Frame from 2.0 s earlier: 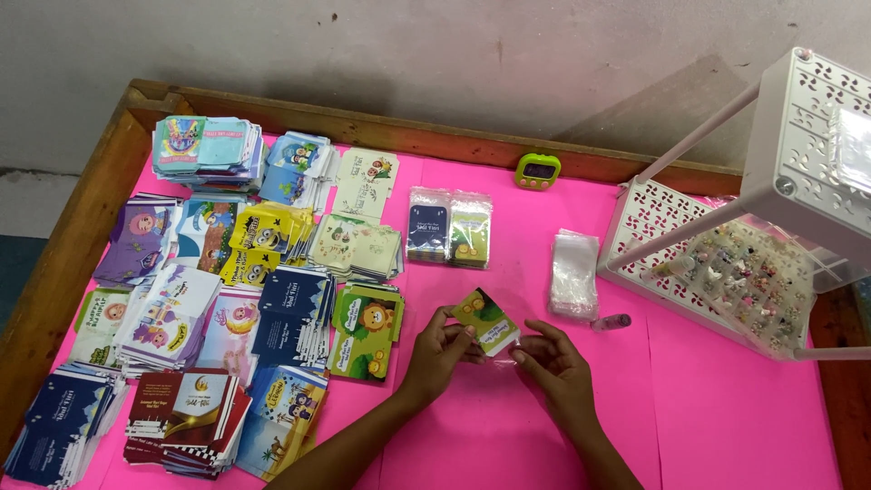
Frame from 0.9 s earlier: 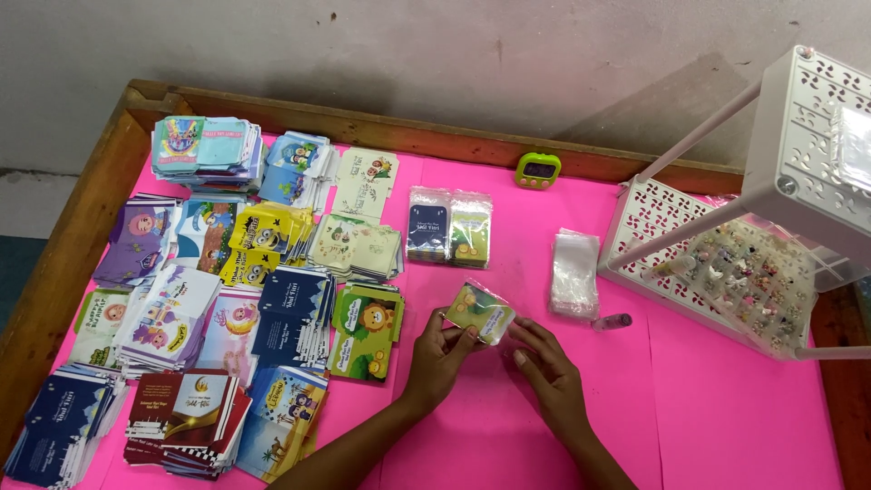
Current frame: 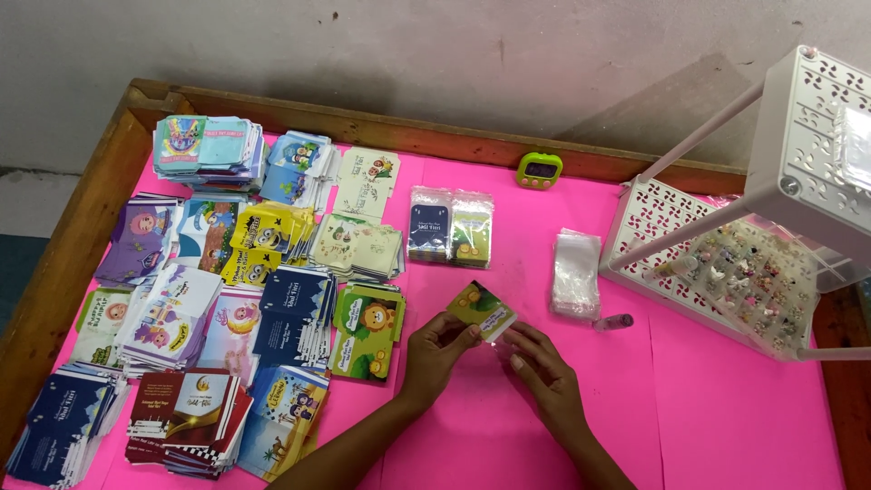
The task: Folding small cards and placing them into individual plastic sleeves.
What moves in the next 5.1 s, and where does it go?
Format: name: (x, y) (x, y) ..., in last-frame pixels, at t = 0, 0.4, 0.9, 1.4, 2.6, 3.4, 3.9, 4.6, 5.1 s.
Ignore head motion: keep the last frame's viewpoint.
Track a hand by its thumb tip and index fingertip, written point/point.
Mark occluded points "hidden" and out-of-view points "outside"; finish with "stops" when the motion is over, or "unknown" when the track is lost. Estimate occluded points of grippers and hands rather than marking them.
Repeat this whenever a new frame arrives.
green lion card in clear sleeve: (482, 312) (481, 312) (487, 331) (514, 331) (513, 328) (505, 320) (536, 352) (519, 331) (505, 269)
left hand: (478, 332)/(478, 324) (480, 333)/(477, 322) (493, 350)/(489, 332) (482, 339)/(480, 325) (494, 349)/(492, 344) (487, 344)/(484, 341) (511, 376)/(505, 376) (499, 355)/(494, 355) (489, 341)/(481, 336)
right hand: (515, 361)/(506, 335) (514, 361)/(506, 333) (515, 357)/(516, 340) (539, 346)/(567, 308) (506, 363)/(507, 345) (553, 341)/(547, 331) (515, 362)/(510, 353) (525, 347)/(523, 337) (516, 294)/(516, 287)

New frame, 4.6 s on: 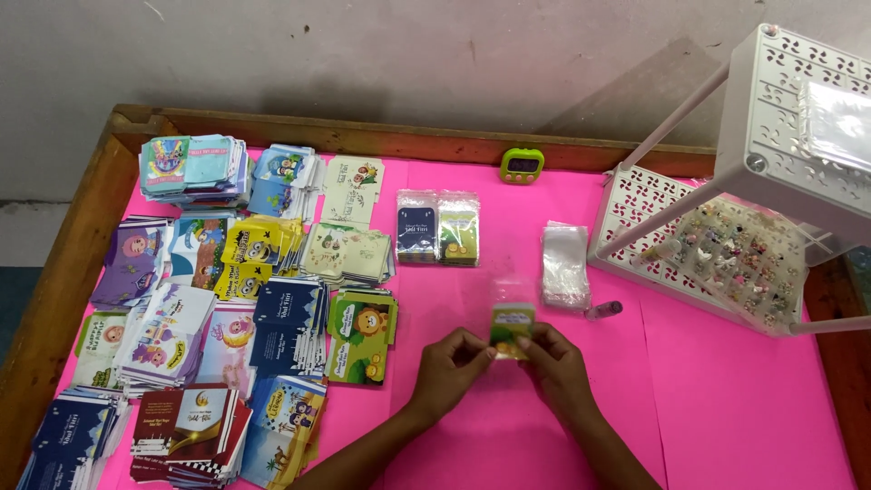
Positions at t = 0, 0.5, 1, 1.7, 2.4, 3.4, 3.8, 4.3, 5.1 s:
green lion card in clear sleeve: (512, 328) (495, 266) (454, 238) stops
green lion card with white back: (359, 339) (359, 339) (359, 339) (359, 339) (359, 339) (359, 339) (359, 339) (374, 352) (453, 401)
left hand: (493, 353)/(489, 353) (482, 340)/(474, 335) (480, 343)/(477, 338) (510, 382)/(504, 384) (511, 387)/(502, 389) (408, 324)/(378, 310) (393, 321)/(380, 312) (392, 321)/(374, 340) (464, 359)/(467, 362)
right hand: (519, 344)/(517, 334) (507, 292)/(507, 284) (475, 252)/(486, 261) (451, 264)/(455, 234) (458, 264)/(462, 227) (483, 353)/(479, 330) (480, 356)/(476, 334) (479, 358)/(475, 334) (573, 339)/(611, 327)

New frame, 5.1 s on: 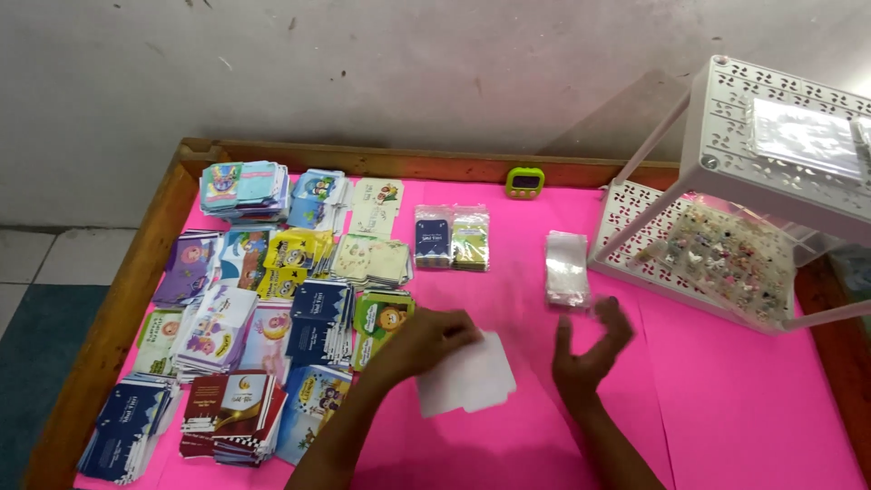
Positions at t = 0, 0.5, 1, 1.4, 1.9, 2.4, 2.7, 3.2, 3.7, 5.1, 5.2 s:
green lion card with white back: (464, 373) (465, 330) stops
small purple glue stick: (609, 305) (613, 305) (530, 348) (526, 357) (519, 363) (502, 378) (519, 341) (508, 331) (506, 379) (522, 354) (514, 368)
left hand: (473, 337)/(476, 340) (489, 359)/(489, 328) (484, 363)/(490, 330) (479, 351)/(488, 332) (480, 352)/(487, 332) (480, 352)/(486, 334) (478, 353)/(486, 335) (472, 358)/(483, 336) (477, 353)/(482, 335) stops
right hand: (569, 318)/(602, 304) (601, 300)/(611, 301) (519, 352)/(523, 334) (518, 359)/(520, 347) (507, 365)/(510, 352) (493, 379)/(490, 369) (508, 339)/(511, 334) (498, 331)/(500, 324) (494, 387)/(493, 373) (509, 358)/(516, 350) (500, 368)/(508, 365)

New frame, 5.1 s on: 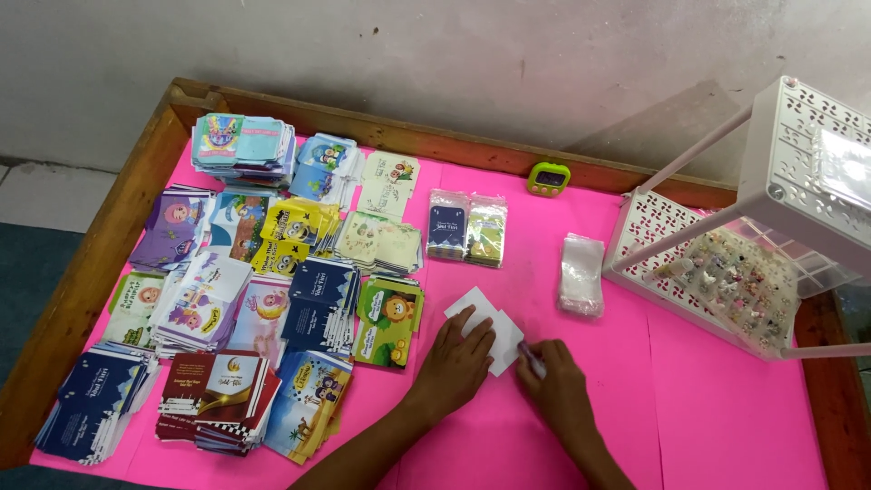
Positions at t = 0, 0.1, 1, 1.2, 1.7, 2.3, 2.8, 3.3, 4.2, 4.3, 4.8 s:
small purple glue stick: (532, 359) (523, 374) (527, 339) (512, 320) (528, 368) (512, 386) (516, 326) (538, 354) (527, 365) (531, 348) (518, 330)
right hand: (519, 363)/(527, 356) (509, 373)/(518, 370) (514, 341)/(519, 335) (499, 319)/(504, 313) (515, 367)/(525, 363) (503, 393)/(504, 379) (504, 327)/(510, 322) (525, 356)/(532, 350) (510, 368)/(520, 364) (516, 348)/(526, 346) (506, 332)/(511, 325)

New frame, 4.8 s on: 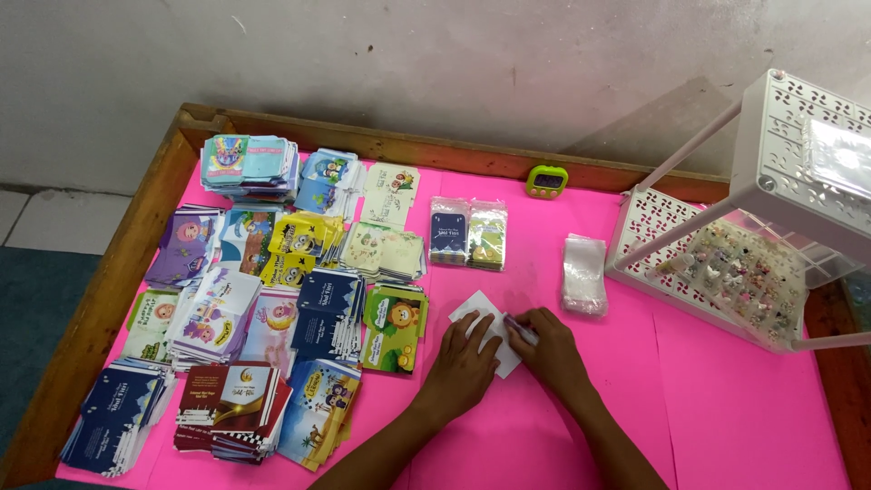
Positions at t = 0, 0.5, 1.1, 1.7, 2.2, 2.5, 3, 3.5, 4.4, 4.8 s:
small purple glue stick: (523, 331) (517, 391) (535, 366) (528, 339) (527, 378) (531, 342) (536, 346) (541, 361) (514, 322) (520, 385)
right hand: (510, 333)/(516, 326) (506, 396)/(509, 385) (519, 369)/(527, 362) (515, 340)/(517, 331) (512, 381)/(518, 371) (518, 343)/(522, 337) (523, 349)/(529, 342) (528, 363)/(535, 360) (504, 325)/(508, 318) (507, 389)/(512, 376)

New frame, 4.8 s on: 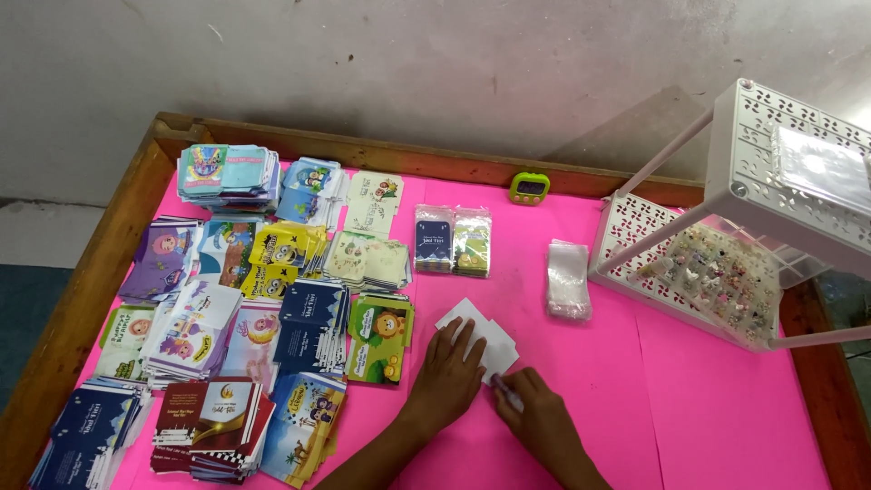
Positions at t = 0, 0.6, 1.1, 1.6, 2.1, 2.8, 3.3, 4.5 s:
small purple glue stick: (508, 393) (512, 385) (499, 327) (503, 400) (505, 398) (504, 337) (517, 396) (601, 313)
left hand: (480, 367)/(482, 342) (481, 368)/(483, 344) (480, 369)/(483, 343) (481, 367)/(482, 344) (481, 368)/(482, 344) (480, 369)/(482, 345) (480, 370)/(485, 343) (489, 372)/(493, 365)
right hand: (494, 397)/(500, 384) (500, 392)/(504, 381) (490, 330)/(493, 321) (489, 403)/(493, 392) (489, 400)/(495, 391) (493, 341)/(493, 328) (500, 399)/(505, 392) (564, 349)/(568, 349)

